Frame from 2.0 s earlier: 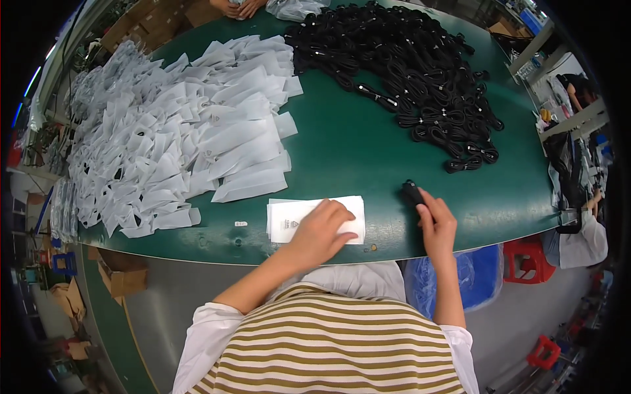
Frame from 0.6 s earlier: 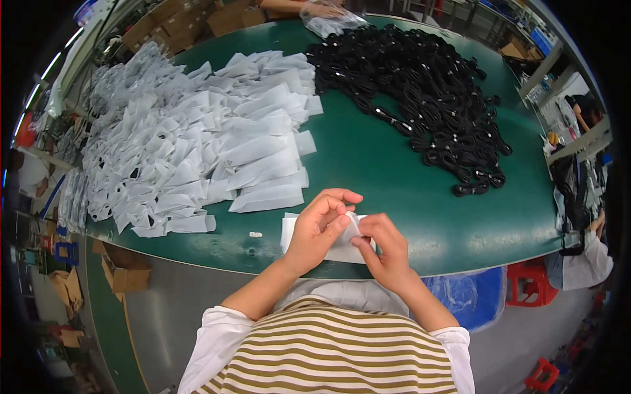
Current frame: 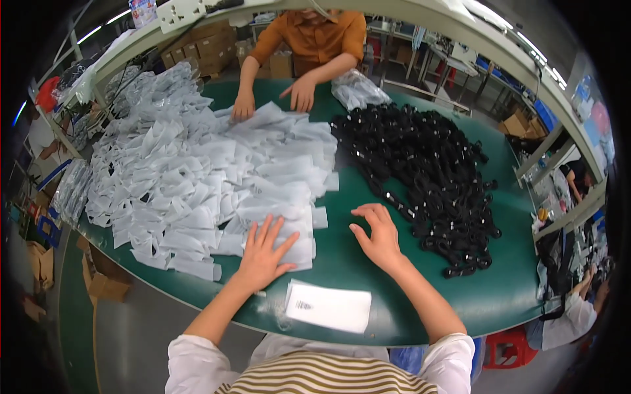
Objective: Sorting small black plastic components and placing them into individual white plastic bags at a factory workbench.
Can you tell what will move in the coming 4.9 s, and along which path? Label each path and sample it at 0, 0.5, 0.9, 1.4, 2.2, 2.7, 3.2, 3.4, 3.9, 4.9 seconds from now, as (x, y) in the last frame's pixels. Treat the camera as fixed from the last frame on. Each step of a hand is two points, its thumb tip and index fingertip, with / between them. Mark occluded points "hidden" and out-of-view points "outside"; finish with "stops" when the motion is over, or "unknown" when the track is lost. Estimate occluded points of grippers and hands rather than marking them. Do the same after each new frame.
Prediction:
coiled black cable: hidden hidden hidden hidden (358, 243) (374, 269) (389, 295) (383, 313) (380, 318) (377, 320)
pile of black cables: (424, 172) (428, 173) (433, 176) (435, 186) stops
left hand: (290, 263)/(296, 233) (298, 274)/(299, 245) (296, 276)/(296, 249) (290, 273)/(291, 244) (288, 264)/(291, 247) (351, 308)/(355, 297) (355, 313)/(353, 309) (352, 312)/(351, 309) (350, 313)/(350, 312) (353, 315)/(356, 313)
right hand: (355, 227)/(357, 210) (337, 140)/(339, 120) (327, 135)/(334, 121) (341, 165)/(346, 151) (360, 251)/(367, 229) (373, 259)/(386, 251) (387, 305)/(391, 294) (385, 320)/(389, 308) (382, 326)/(387, 312) (374, 322)/(375, 311)

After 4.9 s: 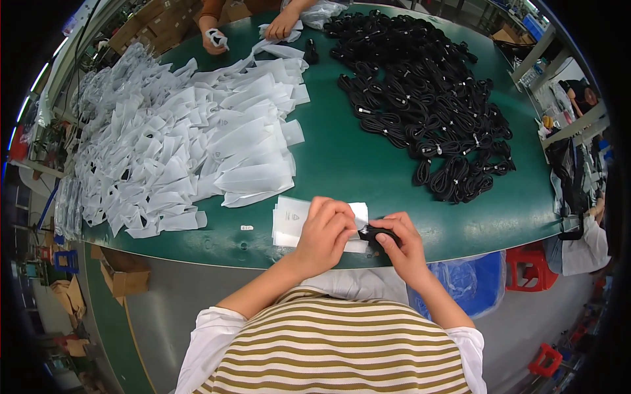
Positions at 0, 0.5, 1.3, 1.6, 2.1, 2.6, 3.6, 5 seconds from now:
white plastic bag: (319, 225) (316, 191) (260, 169) (258, 158) (260, 135) (261, 147) (261, 147) hidden
coiled black cable: (311, 51) (311, 51) (312, 48) (320, 61) (356, 129) (383, 192) (370, 227) hidden
white plastic bag: hidden (328, 232) (328, 232) (328, 232) (328, 232) (320, 227) (327, 224) (263, 173)
left hand: (350, 232)/(352, 229) (314, 185)/(313, 187) (286, 205)/(272, 163) (284, 189)/(272, 146) (292, 159)/(278, 119) (356, 239)/(356, 231) (347, 227)/(344, 224) (349, 228)/(348, 227)
right hand: (376, 238)/(376, 225) (335, 202)/(333, 197) (320, 66)/(314, 55) (324, 81)/(323, 74) (374, 145)/(370, 130) (395, 203)/(392, 186) (366, 231)/(365, 225) (396, 246)/(395, 226)

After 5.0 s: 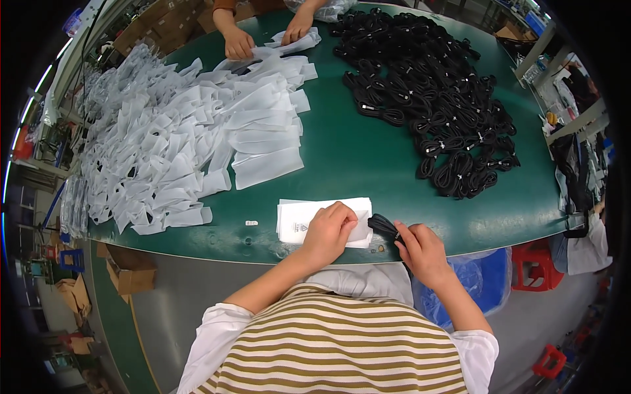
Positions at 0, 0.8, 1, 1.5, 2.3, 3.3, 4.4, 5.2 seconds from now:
coiled black cable: (386, 230) (358, 210) hidden hidden hidden hidden hidden hidden
white plastic bag: (323, 222) (336, 215) (326, 199) (263, 156) (262, 155) (262, 155) hidden hidden
coiled black cable: hidden hidden hidden hidden (402, 201) (362, 229) hidden hidden
white plastic bag: hidden hidden (334, 228) (334, 228) (320, 223) (331, 227) (268, 184) (268, 184)
coiled black cable: hidden hidden hidden hidden (413, 162) (413, 162) (397, 211) (372, 243)
white plastic bag: hidden hidden hidden hidden hidden hidden (323, 224) (342, 238)
left hand: (352, 224)/(351, 223) (342, 211)/(339, 211) (309, 179)/(311, 180) (296, 156)/(292, 146) (360, 232)/(358, 230) (337, 217)/(333, 217) (360, 236)/(359, 232) (357, 238)/(356, 236)
right hand: (400, 242)/(398, 222) (369, 227)/(369, 212) (354, 211)/(351, 194) (422, 172)/(437, 162) (414, 211)/(412, 203) (362, 242)/(354, 225) (396, 224)/(396, 200) (379, 241)/(376, 237)

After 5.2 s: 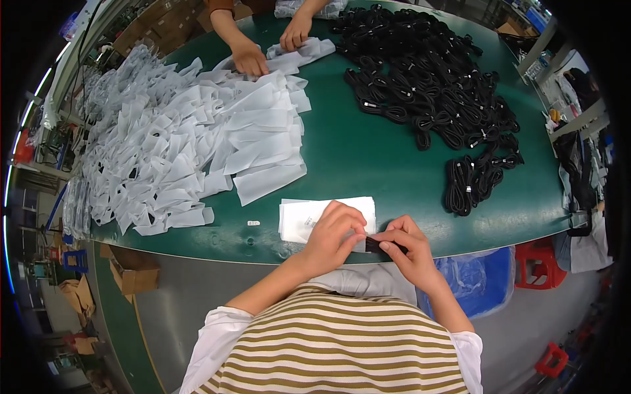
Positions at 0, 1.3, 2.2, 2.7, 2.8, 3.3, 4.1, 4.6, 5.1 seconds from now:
white plastic bag: (345, 237) (241, 123) (262, 133) hidden hidden hidden hidden hidden hidden
coiled black cable: (455, 187) (459, 185) (440, 178) (412, 199) (406, 209) (394, 237) hidden hidden hidden
white plastic bag: (320, 217) (320, 217) (320, 217) (325, 222) (326, 221) (327, 224) (336, 234) (241, 172) (254, 145)
left hand: (360, 238)/(359, 235) (212, 121)/(219, 120) (270, 140)/(272, 126) (365, 239)/(366, 232) (365, 236)/(365, 231) (362, 235)/(361, 233) (362, 226)/(353, 216) (245, 218)/(209, 182) (225, 209)/(194, 175)
right hand: (383, 240)/(380, 237) (462, 197)/(474, 187) (442, 193)/(452, 181) (428, 213)/(428, 206) (422, 223)/(422, 214) (411, 252)/(410, 236) (371, 226)/(369, 215) (283, 182)/(283, 165) (267, 184)/(250, 153)

